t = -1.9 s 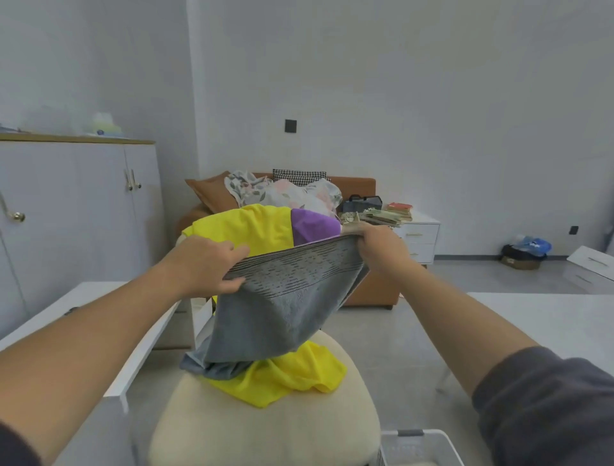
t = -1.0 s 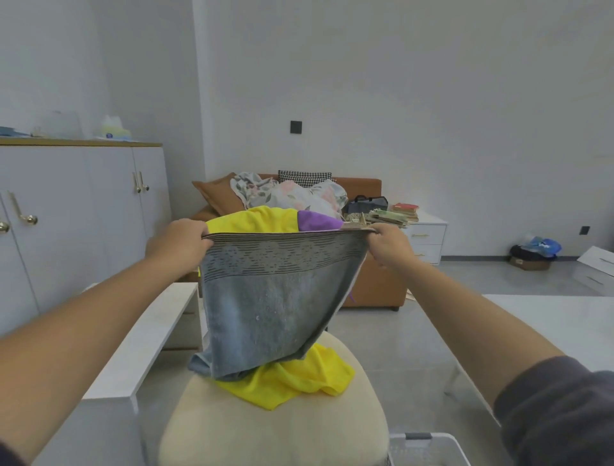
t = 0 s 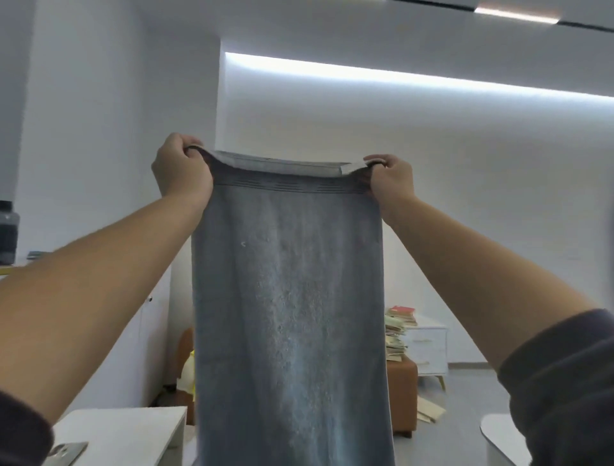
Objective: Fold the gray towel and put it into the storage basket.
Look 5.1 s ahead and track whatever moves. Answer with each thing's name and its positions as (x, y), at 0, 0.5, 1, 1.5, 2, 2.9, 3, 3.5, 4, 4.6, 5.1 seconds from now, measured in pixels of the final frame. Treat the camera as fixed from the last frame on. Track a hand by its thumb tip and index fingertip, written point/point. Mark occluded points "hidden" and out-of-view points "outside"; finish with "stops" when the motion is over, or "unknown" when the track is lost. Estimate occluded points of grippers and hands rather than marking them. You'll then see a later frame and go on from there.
gray towel: (291, 351) (285, 395) outside outside outside outside outside outside outside outside outside
left hand: (183, 154)/(201, 145) (239, 261)/(242, 254) (225, 357)/(235, 352) outside outside outside outside outside outside outside outside
right hand: (378, 172)/(359, 163) (344, 266)/(336, 259) (362, 357)/(353, 355) outside outside outside outside outside outside outside outside

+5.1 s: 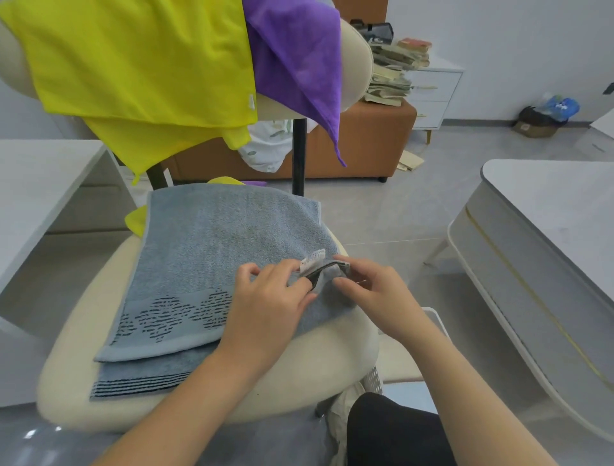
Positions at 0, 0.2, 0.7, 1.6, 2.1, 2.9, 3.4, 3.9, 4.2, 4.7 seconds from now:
gray towel: (219, 272) (218, 275) (221, 268) (222, 271) (233, 260) (236, 265) (240, 261) (239, 261) (238, 260) (202, 57)
left hand: (312, 286)/(304, 292) (315, 285)/(305, 292) (302, 274)/(316, 281) (305, 282)/(302, 293) (282, 311)/(264, 320) (145, 307)/(142, 311) (150, 280)/(142, 290) (142, 282)/(130, 276) (136, 288)/(137, 285) outside
right hand: (336, 278)/(328, 257) (334, 282)/(330, 256) (328, 286)/(325, 256) (331, 279)/(326, 263) (349, 257)/(344, 257) (361, 251)/(355, 254) (366, 248)/(356, 257) (362, 253)/(354, 266) (361, 254)/(357, 256) outside

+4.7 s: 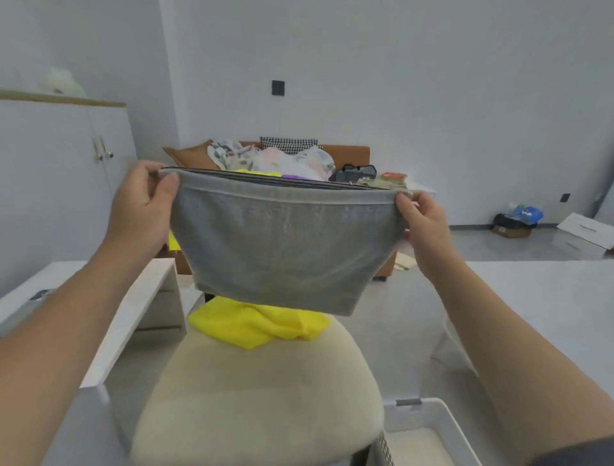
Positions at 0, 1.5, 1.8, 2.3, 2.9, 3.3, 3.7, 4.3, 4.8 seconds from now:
gray towel: (285, 240) (275, 329) (275, 328) (275, 352) (277, 370) (276, 350) (274, 369) (272, 379) (271, 384)
left hand: (174, 171)/(175, 169) (197, 217)/(192, 216) (201, 276)/(200, 270) (190, 372)/(197, 364) (188, 384)/(197, 379) (187, 305)/(198, 300) (181, 394)/(186, 390) (174, 415)/(178, 410) (162, 425)/(175, 425)
right hand: (397, 195)/(394, 200) (357, 225)/(357, 231) (353, 273)/(351, 270) (362, 357)/(355, 350) (369, 381)/(359, 373) (359, 303)/(353, 299) (371, 390)/(361, 381) (376, 404)/(367, 392) (381, 408)/(360, 405)

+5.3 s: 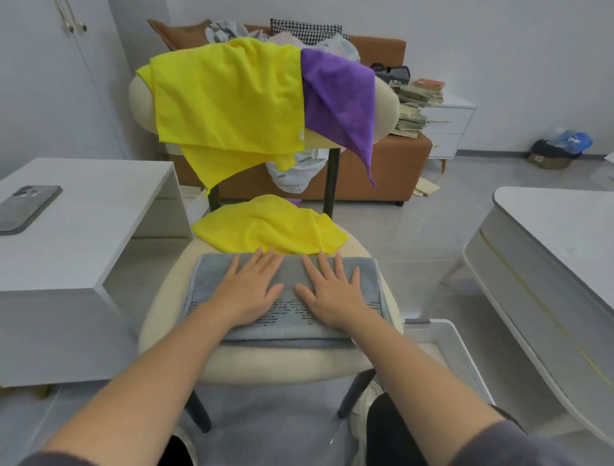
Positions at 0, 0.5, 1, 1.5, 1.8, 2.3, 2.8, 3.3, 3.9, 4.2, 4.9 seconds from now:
gray towel: (287, 298) (286, 300) (278, 301) (289, 297) (303, 289) (307, 302) (304, 304) (334, 280) (347, 290) (339, 288) (336, 307)
left hand: (281, 281)/(281, 251) (245, 277)/(228, 255) (214, 290)/(197, 294) (227, 265)/(234, 258) (271, 265)/(269, 245) (291, 296)/(286, 254) (261, 278)/(237, 252) (320, 263)/(330, 247) (321, 260)/(305, 240) (309, 258)/(288, 250) (306, 255)/(293, 260)
right hand: (296, 283)/(305, 255) (330, 281)/(341, 258) (263, 289)/(275, 259) (245, 290)/(250, 264) (288, 258)/(267, 261) (302, 297)/(298, 273) (293, 287)/(297, 259) (346, 246)/(319, 260) (363, 287)/(341, 287) (349, 255)/(337, 264) (336, 274)/(330, 280)

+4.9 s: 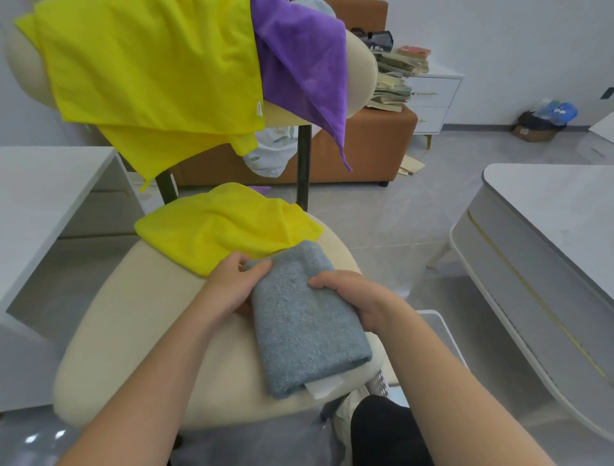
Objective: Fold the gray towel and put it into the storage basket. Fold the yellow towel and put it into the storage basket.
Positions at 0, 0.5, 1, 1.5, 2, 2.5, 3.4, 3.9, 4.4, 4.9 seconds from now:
gray towel: (307, 319) (304, 315) (298, 302) (300, 306) (302, 302) (468, 324) (409, 355) (400, 356) (404, 352) (419, 355)
left hand: (269, 258)/(256, 264) (283, 280)/(268, 283) (275, 288)/(246, 273) (298, 316)/(268, 274) (280, 307)/(265, 277) (439, 300)/(413, 278) (384, 338)/(383, 325) (387, 359)/(384, 333) (385, 361)/(384, 331) (378, 277)/(372, 238)
right hand: (306, 281)/(300, 287) (316, 266)/(332, 275) (330, 266)/(338, 231) (299, 274)/(306, 244) (314, 275)/(311, 259) (486, 304)/(473, 304) (424, 362)/(435, 349) (419, 362)/(416, 357) (425, 351)/(421, 330) (417, 286)/(411, 261)

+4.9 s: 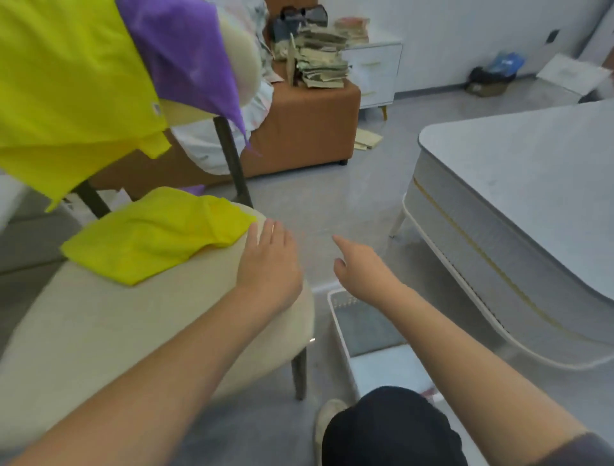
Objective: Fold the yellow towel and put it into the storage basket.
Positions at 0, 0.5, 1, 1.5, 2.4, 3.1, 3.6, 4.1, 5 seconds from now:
yellow towel: (156, 233) (156, 233) (173, 244) (173, 271) (190, 283) (161, 273) (158, 275) (159, 272) (153, 240)
purple cloth: (194, 190) (194, 190) (194, 190) (166, 200) (243, 214) (258, 229) stops
left hand: (294, 256)/(285, 219) (147, 275)/(135, 245) (148, 280)/(155, 261) (92, 310)/(108, 300) (147, 305)/(144, 276) (135, 301)/(128, 320) (125, 303)/(120, 292) (102, 291)/(80, 300) outside
right hand: (340, 257)/(334, 234) (204, 249)/(200, 219) (187, 268)/(189, 258) (165, 219)/(164, 208) (231, 246)/(242, 237) (166, 327)/(157, 289) (161, 276)/(158, 275) (153, 306)/(156, 293) (195, 169)/(191, 178)

